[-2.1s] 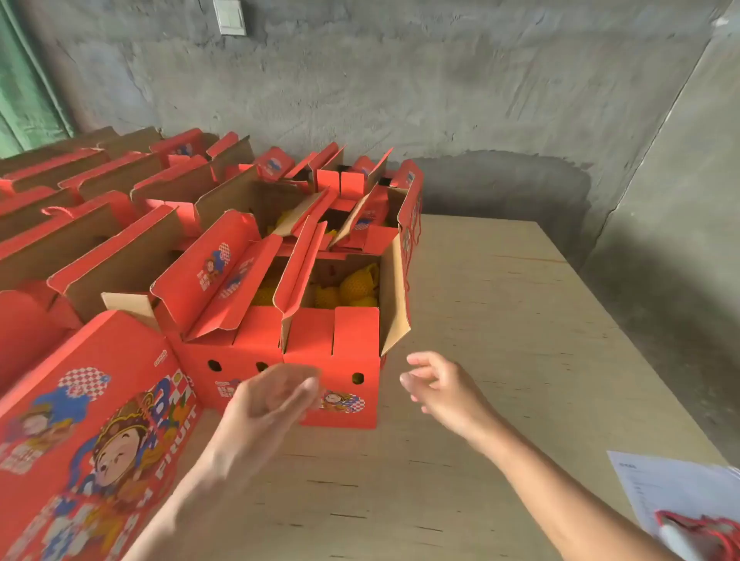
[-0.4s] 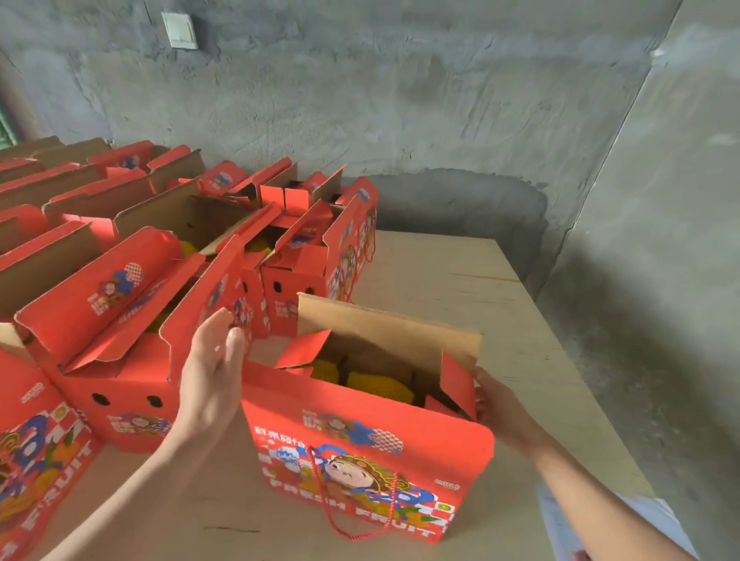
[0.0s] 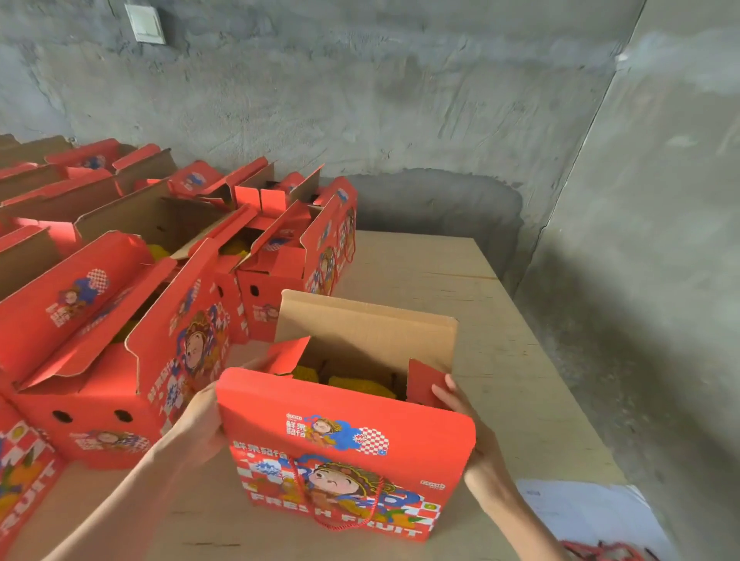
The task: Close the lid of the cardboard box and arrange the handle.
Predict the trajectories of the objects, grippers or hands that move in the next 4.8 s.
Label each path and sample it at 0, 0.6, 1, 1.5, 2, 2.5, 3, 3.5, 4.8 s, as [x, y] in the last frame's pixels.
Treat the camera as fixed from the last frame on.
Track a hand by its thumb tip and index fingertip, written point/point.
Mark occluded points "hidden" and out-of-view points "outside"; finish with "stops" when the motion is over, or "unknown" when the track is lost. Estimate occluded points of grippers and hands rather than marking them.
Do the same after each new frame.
red cardboard fruit box with rope handles: [329, 441] [302, 452] [290, 459] [298, 459] [303, 460] [307, 459] [307, 456] [312, 455] [308, 469]

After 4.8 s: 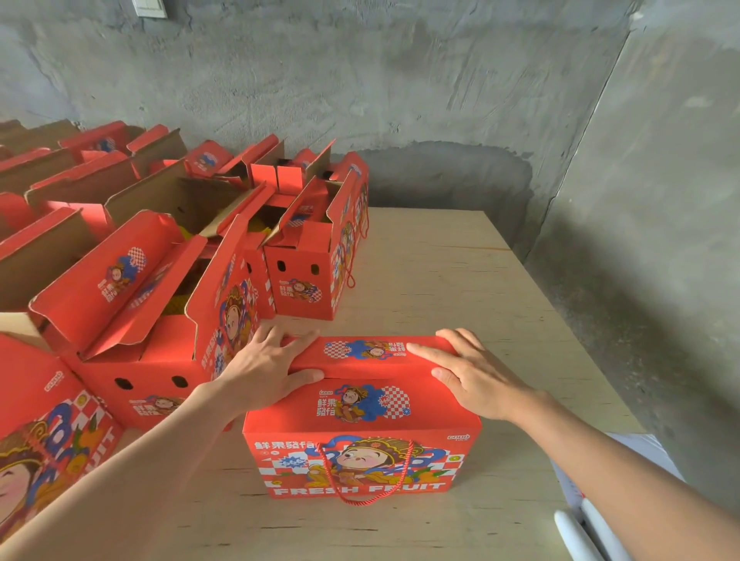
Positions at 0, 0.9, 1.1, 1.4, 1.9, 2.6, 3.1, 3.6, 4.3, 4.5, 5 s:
left hand: [320, 371]/[316, 325] [350, 375]/[336, 324] [349, 375]/[339, 323] [340, 373]/[340, 324] [341, 375]/[343, 322] [333, 377]/[348, 326] [295, 375]/[310, 333] [296, 375]/[315, 336] [320, 389]/[315, 369] [313, 397]/[309, 383] [312, 398]/[295, 382]
right hand: [432, 363]/[409, 337] [397, 366]/[380, 334] [407, 366]/[385, 343] [409, 368]/[384, 345] [410, 367]/[389, 340] [409, 368]/[391, 337] [411, 368]/[392, 339] [410, 370]/[390, 341] [409, 372]/[390, 345] [408, 371]/[387, 346] [326, 404]/[317, 371]

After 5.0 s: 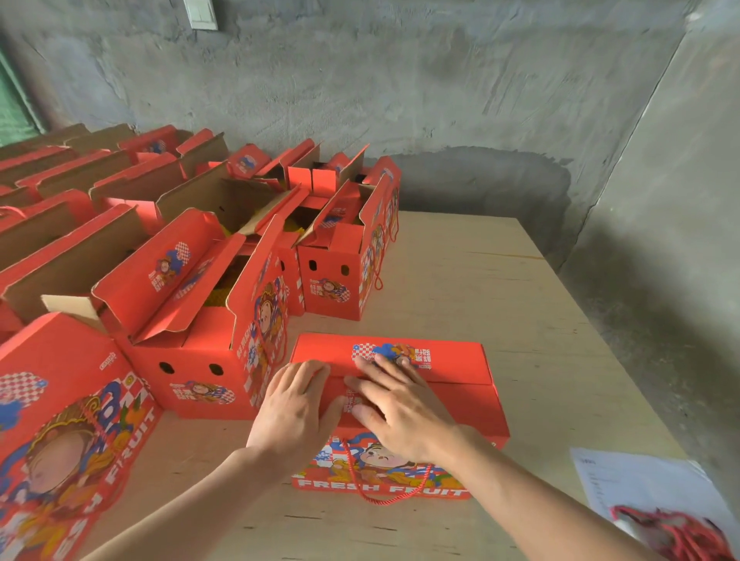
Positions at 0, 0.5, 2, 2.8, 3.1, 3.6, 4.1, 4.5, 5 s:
red cardboard fruit box with rope handles: [393, 416] [393, 420] [440, 409] [421, 399] [422, 408] [424, 432] [421, 453] [407, 440] [434, 380]
left hand: [340, 394]/[323, 378] [335, 397]/[323, 387] [411, 330]/[385, 296] [424, 335]/[412, 305] [356, 357]/[341, 391] [351, 365]/[362, 372] [366, 288]/[370, 305] [368, 375]/[368, 341] [384, 329]/[383, 294]
right hand: [352, 402]/[345, 369] [348, 396]/[345, 367] [457, 451]/[476, 376] [394, 445]/[424, 379] [462, 409]/[446, 439] [447, 313]/[438, 318] [408, 288]/[401, 293] [402, 259]/[403, 268] [431, 156]/[443, 165]

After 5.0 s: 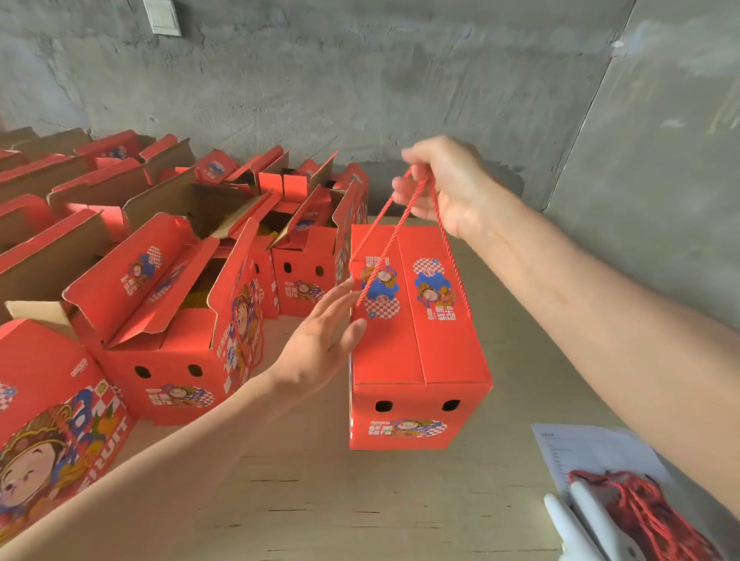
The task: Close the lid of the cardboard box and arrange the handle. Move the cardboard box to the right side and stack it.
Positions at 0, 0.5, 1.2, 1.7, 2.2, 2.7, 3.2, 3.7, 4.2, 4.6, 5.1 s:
red cardboard fruit box with rope handles: [413, 338] [440, 356] [437, 355] [451, 329] [468, 286] [477, 253] [473, 234] stops
red cardboard fruit box with rope handles: [312, 251] [312, 251] [312, 251] [312, 251] [312, 251] [312, 251] [312, 251] [314, 253] [320, 254] [339, 290] [375, 353]
left hand: [363, 316]/[360, 286] [404, 335]/[399, 302] [432, 377]/[414, 335] [435, 343]/[432, 314] [448, 283]/[450, 288] [438, 260]/[447, 240] [400, 246]/[405, 238] [360, 237]/[367, 228] [301, 223]/[302, 209] [295, 252]/[298, 235] [307, 300]/[305, 284]
right hand: [401, 159]/[411, 167] [439, 206]/[445, 211] [443, 383]/[440, 319] [454, 364]/[445, 317] [459, 311]/[457, 279] [472, 278]/[465, 241] [464, 250]/[461, 219] [358, 263]/[362, 230] [348, 256]/[351, 236] [381, 280]/[367, 267] [449, 339]/[443, 339]

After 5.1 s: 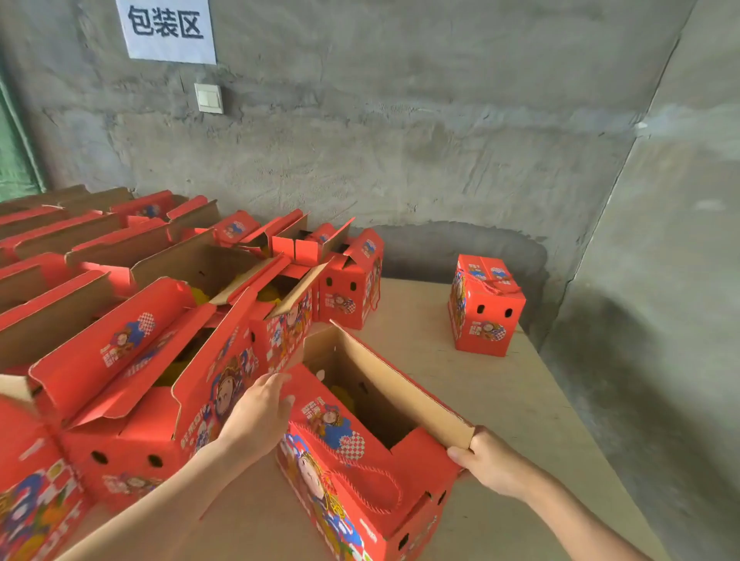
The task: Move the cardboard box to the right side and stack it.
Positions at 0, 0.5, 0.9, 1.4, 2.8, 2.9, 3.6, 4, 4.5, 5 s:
red cardboard fruit box with rope handles: [364, 451] [368, 486] [366, 495] [378, 511] [371, 489] [374, 490] [378, 489] [378, 493] stops
left hand: [288, 388]/[290, 367] [352, 436]/[345, 425] [349, 504]/[330, 458] [284, 403]/[310, 405] [260, 434]/[279, 442] [269, 410]/[280, 434] [257, 398]/[288, 412] [283, 424]/[299, 417] [283, 431]/[294, 431] [286, 423]/[287, 429]
right hand: [448, 448]/[441, 446] [481, 462]/[493, 486] [444, 395]/[453, 361] [473, 453]/[466, 410] [354, 494]/[398, 472] [374, 468]/[404, 480] [457, 468]/[448, 425] [453, 468]/[444, 453] [457, 455]/[448, 454] [458, 456]/[453, 476]

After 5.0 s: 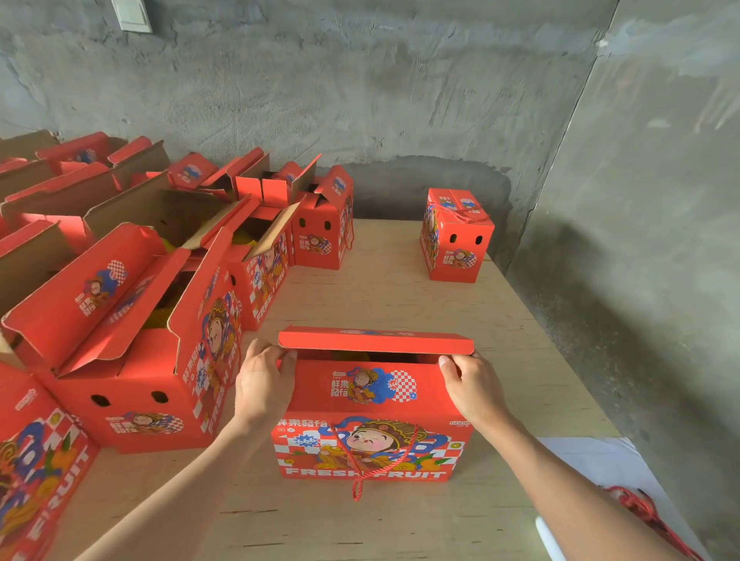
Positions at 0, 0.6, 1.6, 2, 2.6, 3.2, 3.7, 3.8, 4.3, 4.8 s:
left hand: [285, 347]/[286, 354] [284, 353]/[285, 367] [307, 362]/[280, 328] [301, 358]/[288, 320] [350, 362]/[351, 326] [346, 366]/[352, 327] [343, 360]/[350, 330] [343, 359]/[351, 329] [361, 386]/[359, 351] [356, 379]/[362, 350]
right hand: [444, 357]/[441, 374] [458, 358]/[460, 373] [443, 354]/[442, 331] [442, 356]/[437, 331] [439, 360]/[438, 332] [418, 360]/[397, 336] [421, 361]/[401, 337] [420, 360]/[400, 338] [415, 364]/[396, 343] [419, 378]/[407, 348]

